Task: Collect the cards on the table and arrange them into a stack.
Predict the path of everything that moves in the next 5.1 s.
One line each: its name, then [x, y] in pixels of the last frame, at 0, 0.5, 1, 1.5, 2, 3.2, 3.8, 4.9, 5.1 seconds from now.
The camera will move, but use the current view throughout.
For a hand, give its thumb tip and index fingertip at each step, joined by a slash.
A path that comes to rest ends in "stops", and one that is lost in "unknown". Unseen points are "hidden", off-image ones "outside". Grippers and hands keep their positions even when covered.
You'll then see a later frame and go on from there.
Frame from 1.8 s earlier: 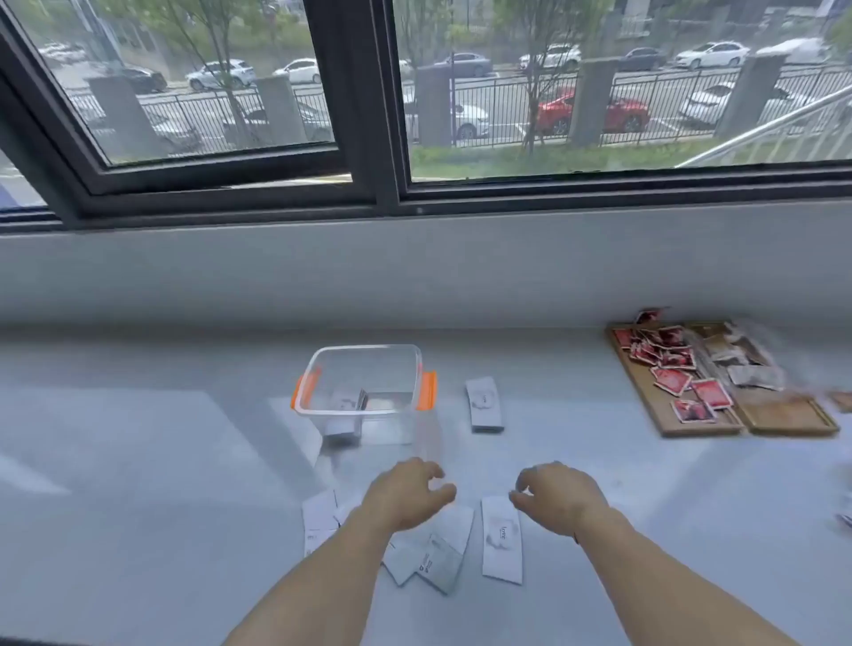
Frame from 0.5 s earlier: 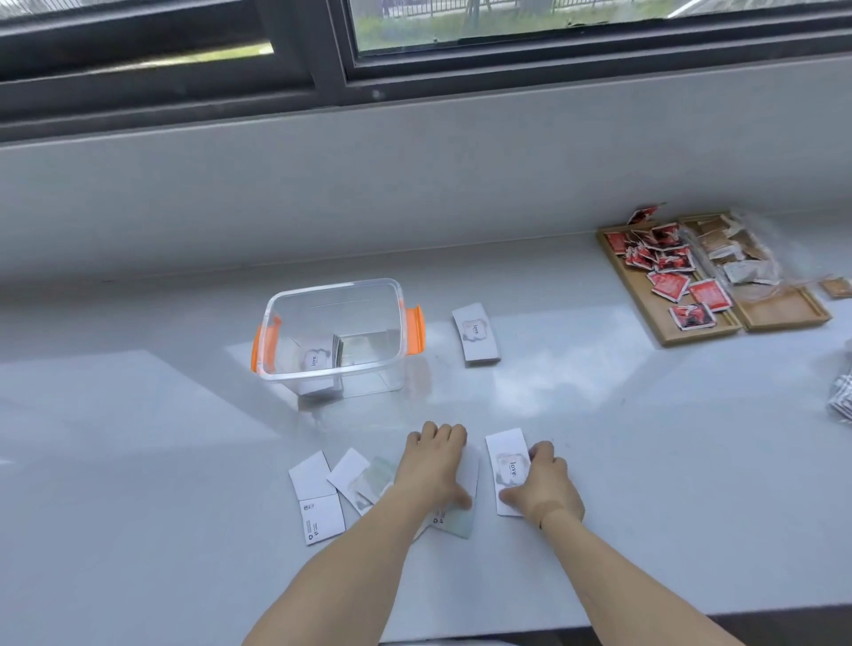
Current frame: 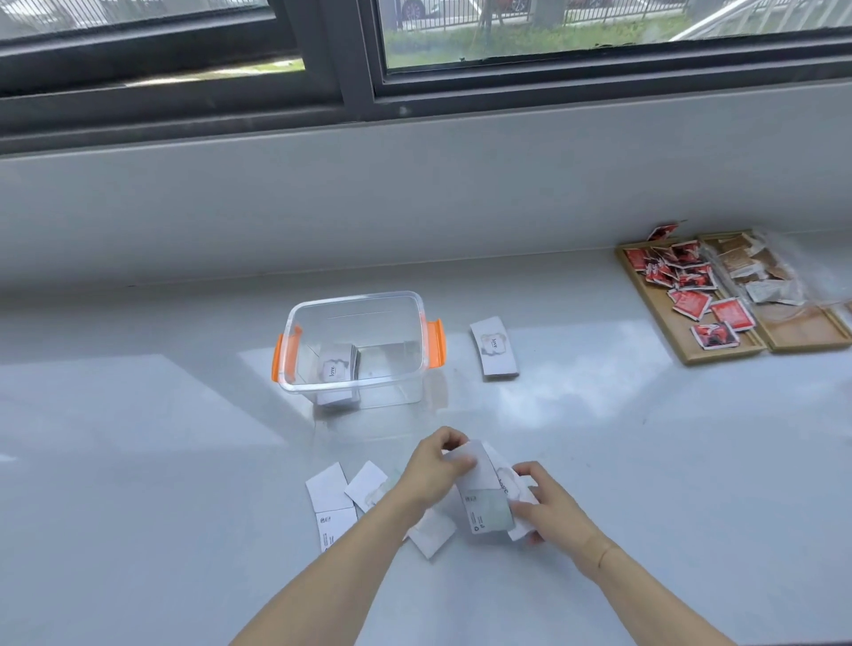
white cards with love emblem: [514, 490] [488, 476] [477, 466] stops
white and pale green card: [423, 525] [423, 525] [423, 525] [422, 518] [409, 448] hidden hidden hidden hidden
white card with love emblem: [369, 487] [369, 487] [369, 487] [369, 487] [369, 487] [369, 487] [389, 496] hidden hidden
left hand: [470, 458]/[469, 450] [474, 450]/[474, 428] [443, 464]/[452, 446] [401, 510]/[416, 472] [372, 441]/[386, 439] [437, 489]/[461, 446] [382, 507]/[401, 468] [460, 456]/[478, 460] [471, 480]/[485, 466]
right hand: [514, 503]/[506, 483] [493, 489]/[488, 459] [526, 492]/[489, 459] [495, 482]/[490, 463] [490, 496]/[494, 460] [512, 508]/[494, 479] [489, 502]/[486, 454] [488, 502]/[493, 444] [491, 500]/[496, 451]

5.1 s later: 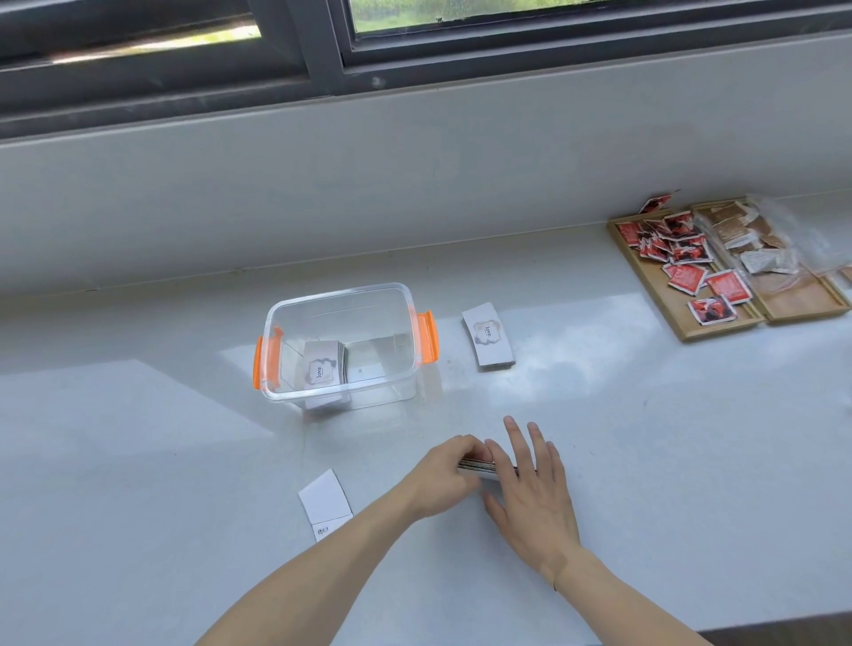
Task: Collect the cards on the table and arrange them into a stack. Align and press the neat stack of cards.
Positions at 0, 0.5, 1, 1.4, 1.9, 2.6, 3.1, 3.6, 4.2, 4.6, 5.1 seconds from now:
white cards with love emblem: [483, 469] [481, 467] [478, 471] [479, 470] [480, 473] [485, 464] [490, 470] [485, 470] [382, 495] stops
white card with small black print: [326, 506] [326, 506] [326, 506] [326, 535] [390, 455] hidden hidden hidden hidden hidden hidden
left hand: [474, 480]/[486, 464] [464, 493]/[481, 460] [322, 518]/[365, 477] [320, 520]/[340, 483] [360, 446]/[367, 444] [443, 454]/[480, 445] [471, 476]/[491, 460] [455, 478]/[464, 462] [361, 509]/[367, 489] [351, 515]/[358, 496] [349, 513]/[361, 495]
right hand: [494, 497]/[497, 446] [496, 491]/[496, 467] [488, 488]/[491, 455] [482, 488]/[490, 451] [484, 493]/[491, 441] [489, 490]/[499, 432] [491, 489]/[495, 461] [490, 481]/[489, 459] [395, 516]/[393, 498] [395, 518]/[396, 501] [391, 526]/[384, 495]

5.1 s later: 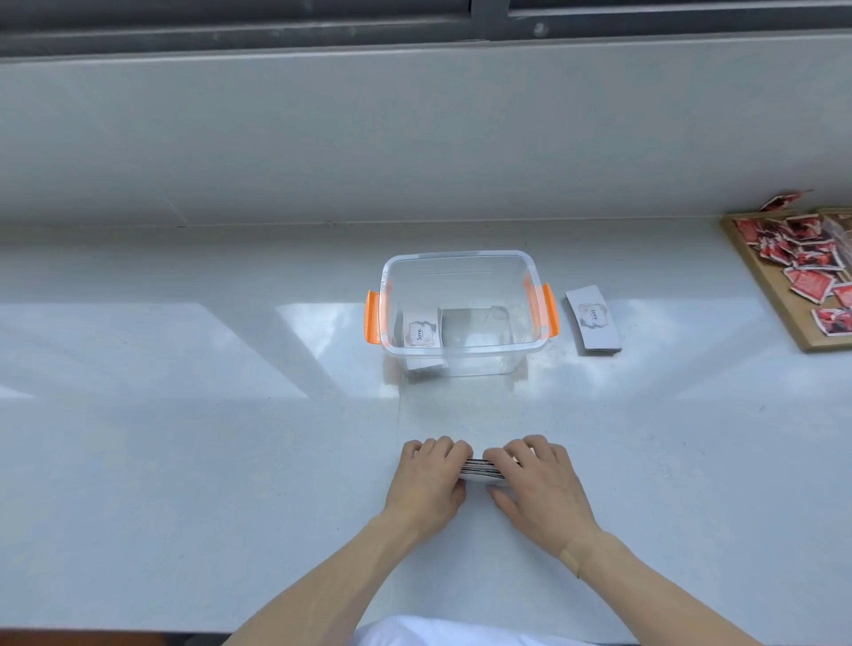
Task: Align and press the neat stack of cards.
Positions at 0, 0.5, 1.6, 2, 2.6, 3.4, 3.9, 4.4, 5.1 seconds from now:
white cards with love emblem: [482, 469] [493, 444] [489, 454] [537, 458] [634, 421] [596, 312] [594, 309] [599, 313] [599, 412]
left hand: [451, 477]/[462, 461] [471, 443]/[487, 410] [467, 490]/[488, 426] [520, 464]/[523, 439] [609, 422]/[611, 412] [588, 312]/[585, 310] [586, 309]/[583, 318] [583, 323]/[590, 327] [596, 445]/[582, 384]
right hand: [496, 496]/[491, 465] [478, 455]/[482, 435] [488, 471]/[494, 453] [547, 474]/[549, 460] [651, 426]/[655, 400] [609, 308]/[609, 298] [605, 307]/[617, 296] [595, 319]/[600, 320] [629, 438]/[604, 406]

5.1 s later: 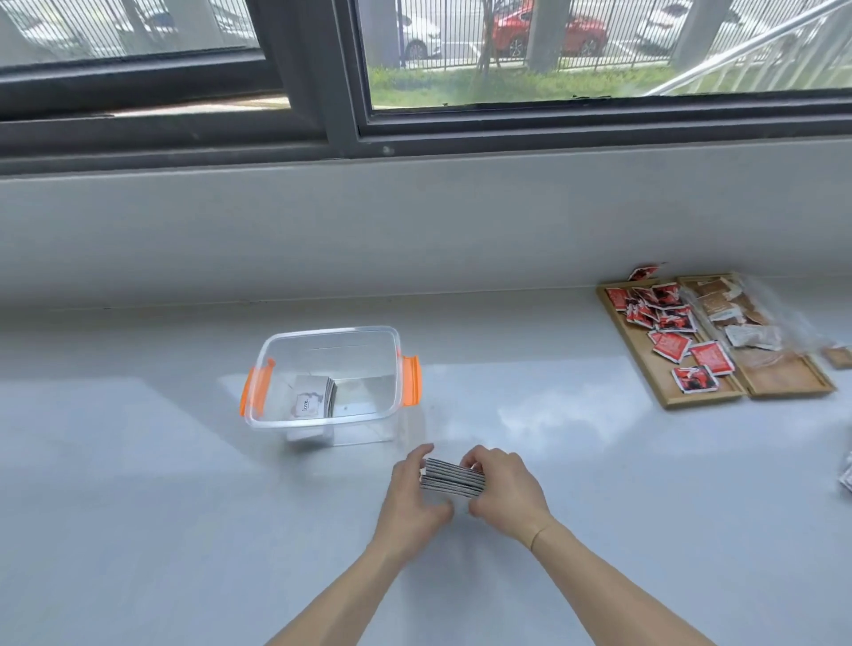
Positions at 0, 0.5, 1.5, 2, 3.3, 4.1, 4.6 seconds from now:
white cards with love emblem: [453, 478] [367, 551] [344, 554] [350, 555] [387, 548] [380, 552] [359, 552]
left hand: [446, 512]/[435, 450] [353, 571]/[365, 527] [232, 545]/[220, 511] [283, 516]/[298, 493] [350, 576]/[365, 531] [346, 577]/[360, 536] [347, 571]/[361, 528]
right hand: [479, 504]/[460, 472] [398, 558]/[369, 529] [351, 576]/[362, 545] [367, 596]/[369, 558] [428, 589]/[456, 514] [381, 590]/[406, 511] [374, 559]/[361, 519]

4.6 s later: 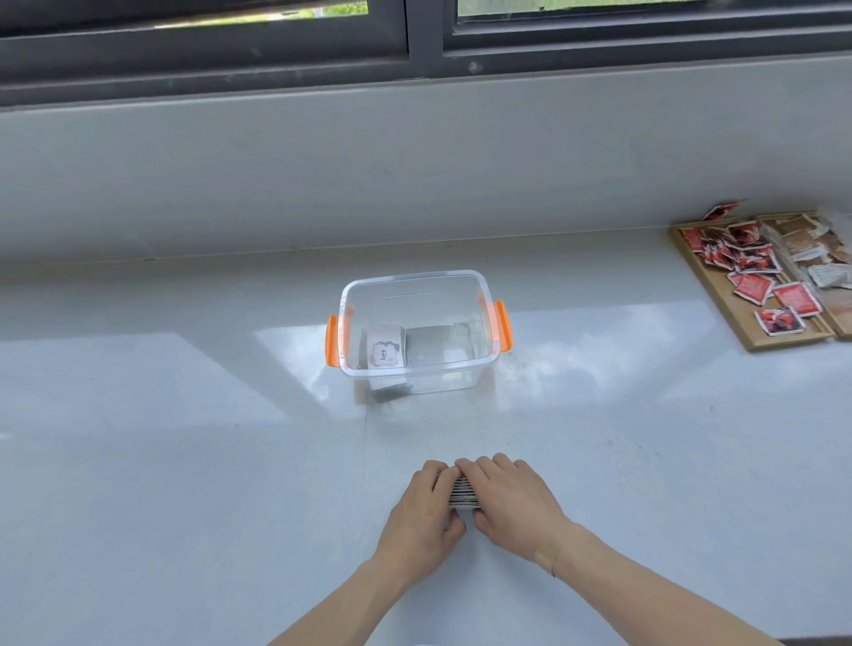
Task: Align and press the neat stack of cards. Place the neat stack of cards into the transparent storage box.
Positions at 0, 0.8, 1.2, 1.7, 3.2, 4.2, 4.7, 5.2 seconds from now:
white cards with love emblem: [463, 493] [484, 455] [486, 471] [488, 469] [480, 463] [431, 319] [447, 338] [453, 343]
left hand: [454, 510]/[461, 471] [468, 476]/[483, 426] [468, 507]/[478, 435] [494, 517]/[476, 440] [468, 472]/[466, 447] [426, 319]/[413, 321] [444, 341]/[435, 338] [446, 345]/[439, 348]
right hand: [481, 499]/[461, 462] [477, 472]/[473, 442] [465, 487]/[473, 452] [468, 485]/[475, 454] [486, 465]/[487, 437] [465, 288]/[467, 266] [461, 294]/[463, 269] [458, 300]/[463, 270]

